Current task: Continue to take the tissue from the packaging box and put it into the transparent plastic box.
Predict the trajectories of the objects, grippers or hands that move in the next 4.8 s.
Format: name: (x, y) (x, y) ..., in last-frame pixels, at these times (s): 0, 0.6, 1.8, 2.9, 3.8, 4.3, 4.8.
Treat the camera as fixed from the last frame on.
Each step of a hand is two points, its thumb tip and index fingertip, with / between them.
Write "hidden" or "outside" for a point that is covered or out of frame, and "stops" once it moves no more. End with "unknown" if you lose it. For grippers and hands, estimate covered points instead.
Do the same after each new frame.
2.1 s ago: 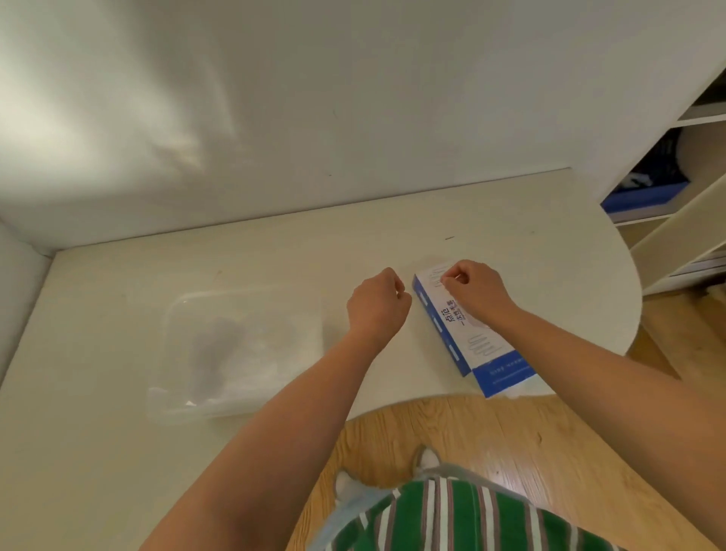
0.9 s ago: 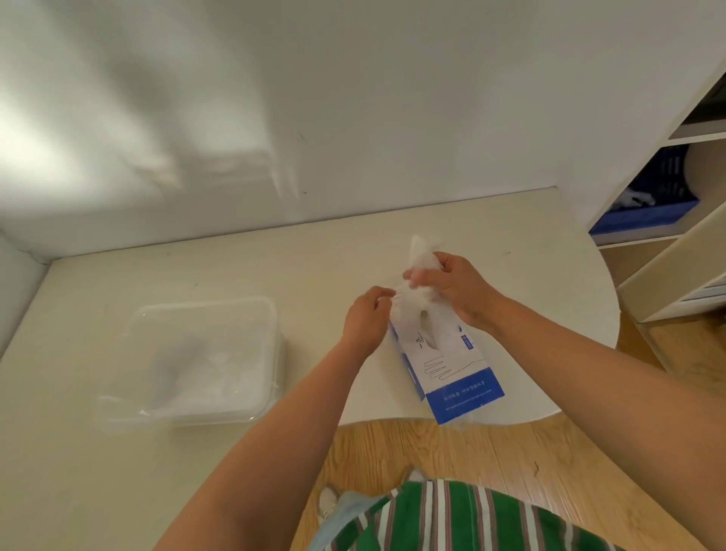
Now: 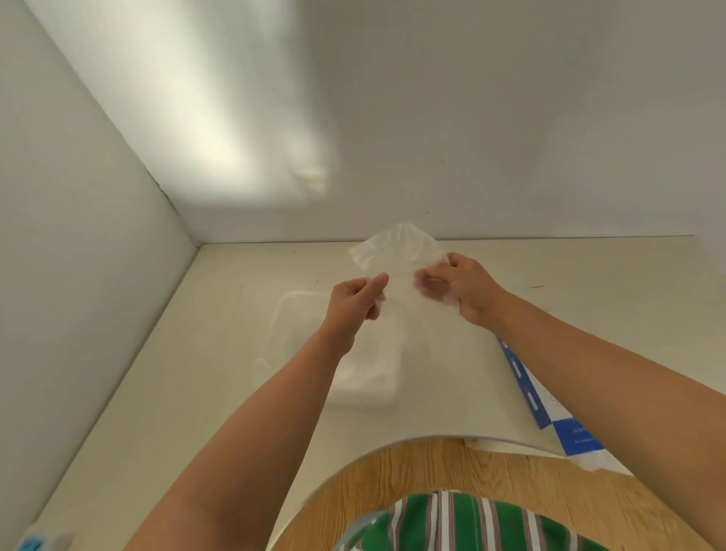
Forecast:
thin translucent plastic sheet: (399, 267) (337, 327) (348, 356) hidden hidden hidden hidden
thin translucent plastic sheet: hidden hidden hidden hidden (560, 351) (569, 301) (478, 309)
left hand: (388, 277)/(378, 302) (308, 317)/(289, 307) (328, 344)/(331, 341) (523, 345)/(519, 333) (535, 372)/(523, 336) (536, 352)/(527, 339) (463, 279)/(465, 286)
right hand: (426, 272)/(432, 266) (350, 309)/(350, 298) (349, 372)/(335, 337) (545, 332)/(558, 351) (565, 331)/(576, 339) (598, 265)/(604, 279) (505, 282)/(518, 271)

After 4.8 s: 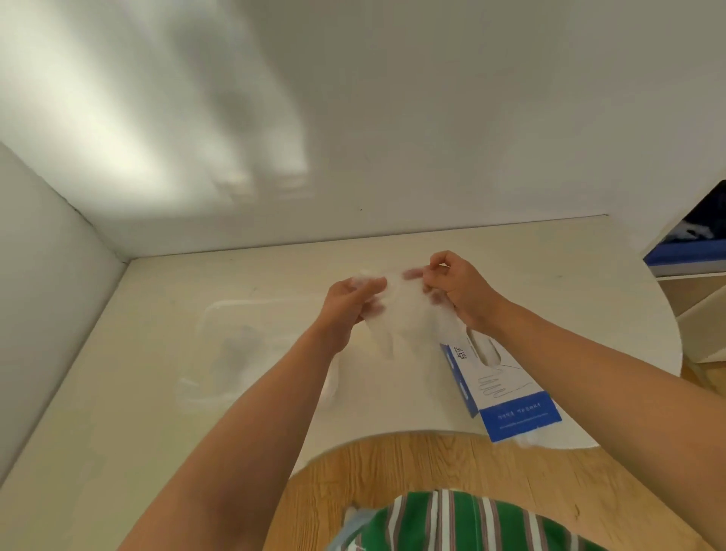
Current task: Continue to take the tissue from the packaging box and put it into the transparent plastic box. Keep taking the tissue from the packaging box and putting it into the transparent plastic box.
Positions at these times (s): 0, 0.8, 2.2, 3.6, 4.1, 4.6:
thin translucent plastic sheet: (400, 307) (259, 352) hidden hidden hidden hidden
left hand: (384, 279)/(387, 286) (229, 333)/(229, 336) (268, 314)/(274, 307) (467, 370)/(457, 327) stops
right hand: (424, 278)/(434, 266) (261, 322)/(251, 317) (283, 331)/(286, 335) (481, 336)/(487, 349) (481, 356)/(484, 341) (487, 270)/(483, 273)

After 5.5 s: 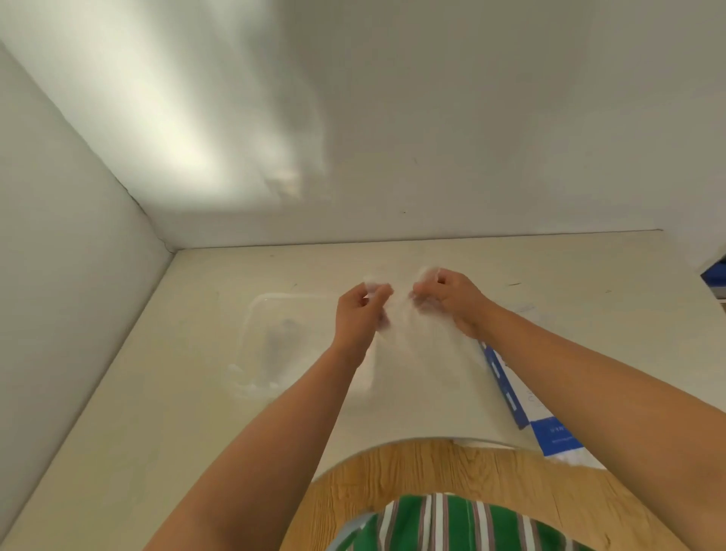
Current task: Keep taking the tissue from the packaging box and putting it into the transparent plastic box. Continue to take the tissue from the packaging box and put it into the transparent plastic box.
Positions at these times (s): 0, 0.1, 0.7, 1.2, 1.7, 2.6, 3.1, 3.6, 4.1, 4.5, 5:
thin translucent plastic sheet: (408, 312) (390, 309) (300, 347) (312, 360) (319, 362) hidden hidden hidden hidden hidden hidden
thin translucent plastic sheet: hidden hidden hidden hidden hidden hidden hidden hidden (531, 353) (537, 310) (495, 303)
left hand: (388, 291)/(391, 298) (358, 294)/(356, 311) (273, 329)/(276, 336) (299, 336)/(303, 327) (311, 383)/(301, 342) (501, 333)/(499, 325) (519, 372)/(507, 348) (519, 374)/(504, 349) (519, 374)/(503, 349) (519, 364)/(508, 358) (492, 311)/(490, 313)
right hand: (413, 287)/(420, 289) (391, 283)/(406, 283) (293, 309)/(290, 291) (305, 377)/(311, 350) (329, 384)/(320, 332) (522, 332)/(521, 333) (534, 362)/(537, 364) (519, 349)/(524, 337) (527, 317)/(527, 322) (563, 262)/(556, 272) (513, 265)/(505, 282)

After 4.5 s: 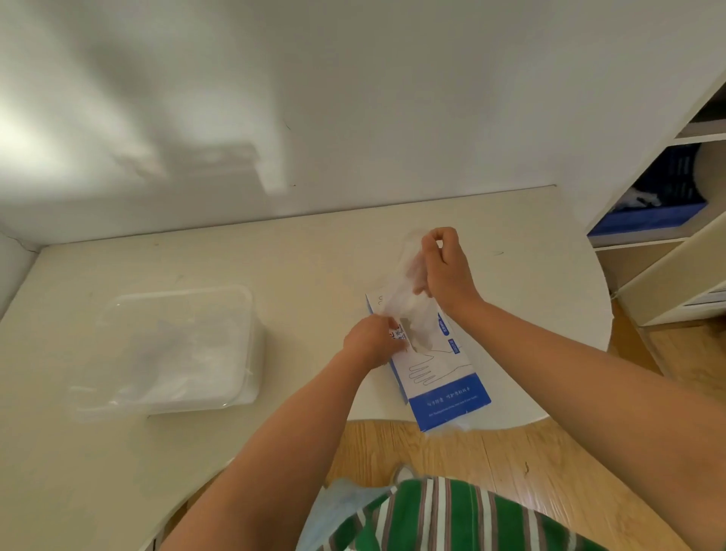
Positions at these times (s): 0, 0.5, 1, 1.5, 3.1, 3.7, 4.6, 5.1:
thin translucent plastic sheet: (408, 286) (368, 283) (271, 316) (164, 334) (187, 366) hidden hidden hidden
left hand: (402, 341)/(395, 335) (361, 293)/(360, 295) (248, 270)/(268, 280) (127, 296)/(156, 311) (170, 394)/(169, 340) (213, 273)/(216, 273) (404, 341)/(389, 317) (406, 340)/(390, 317)
right hand: (429, 234)/(426, 245) (384, 241)/(383, 258) (314, 267)/(311, 284) (162, 349)/(181, 304) (205, 389)/(189, 336) (236, 275)/(236, 283) (415, 329)/(422, 327) (417, 237)/(411, 241)

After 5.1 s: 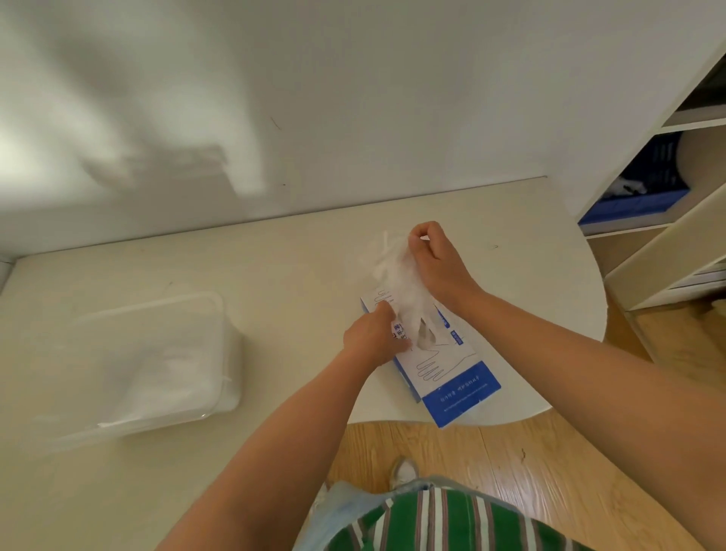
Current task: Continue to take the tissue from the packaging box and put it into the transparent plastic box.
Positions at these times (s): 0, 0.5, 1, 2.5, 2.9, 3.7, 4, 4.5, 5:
thin translucent plastic sheet: (400, 278) (339, 306) (208, 323) (181, 374) hidden hidden hidden hidden hidden
thin translucent plastic sheet: hidden hidden hidden hidden hidden hidden hidden (403, 300) (342, 304)
left hand: (406, 339)/(389, 316) (301, 250)/(331, 291) (172, 307)/(184, 301) (175, 390)/(170, 357) (111, 343)/(124, 330) (395, 331)/(387, 319) (403, 340)/(384, 320) (405, 343)/(386, 317) (311, 249)/(344, 284)
right hand: (415, 235)/(408, 240) (336, 270)/(333, 270) (215, 294)/(231, 297) (182, 393)/(183, 340) (174, 345)/(161, 334) (409, 325)/(404, 314) (417, 322)/(413, 313) (406, 256)/(404, 257) (341, 269)/(344, 268)

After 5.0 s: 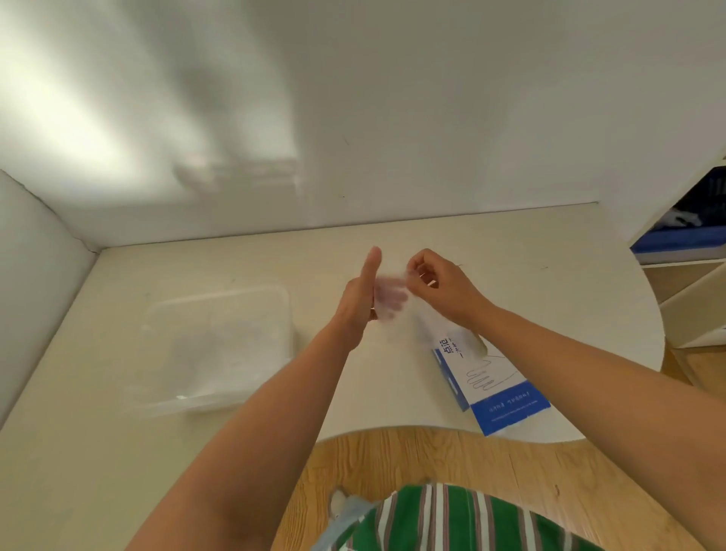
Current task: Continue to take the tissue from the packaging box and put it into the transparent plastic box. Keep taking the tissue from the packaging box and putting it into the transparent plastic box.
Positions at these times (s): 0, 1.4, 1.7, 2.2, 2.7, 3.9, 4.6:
thin translucent plastic sheet: (405, 307) (216, 351) (222, 358) (243, 359) hidden hidden hidden
left hand: (382, 254)/(407, 289) (181, 332)/(187, 335) (177, 349)/(185, 319) (239, 380)/(223, 339) (206, 343)/(215, 338) (453, 345)/(437, 334) (447, 349)/(440, 339)
right hand: (406, 274)/(408, 274) (193, 309)/(190, 302) (228, 373)/(225, 328) (255, 378)/(237, 332) (239, 338)/(228, 320) (473, 341)/(475, 340) (475, 262)/(468, 266)

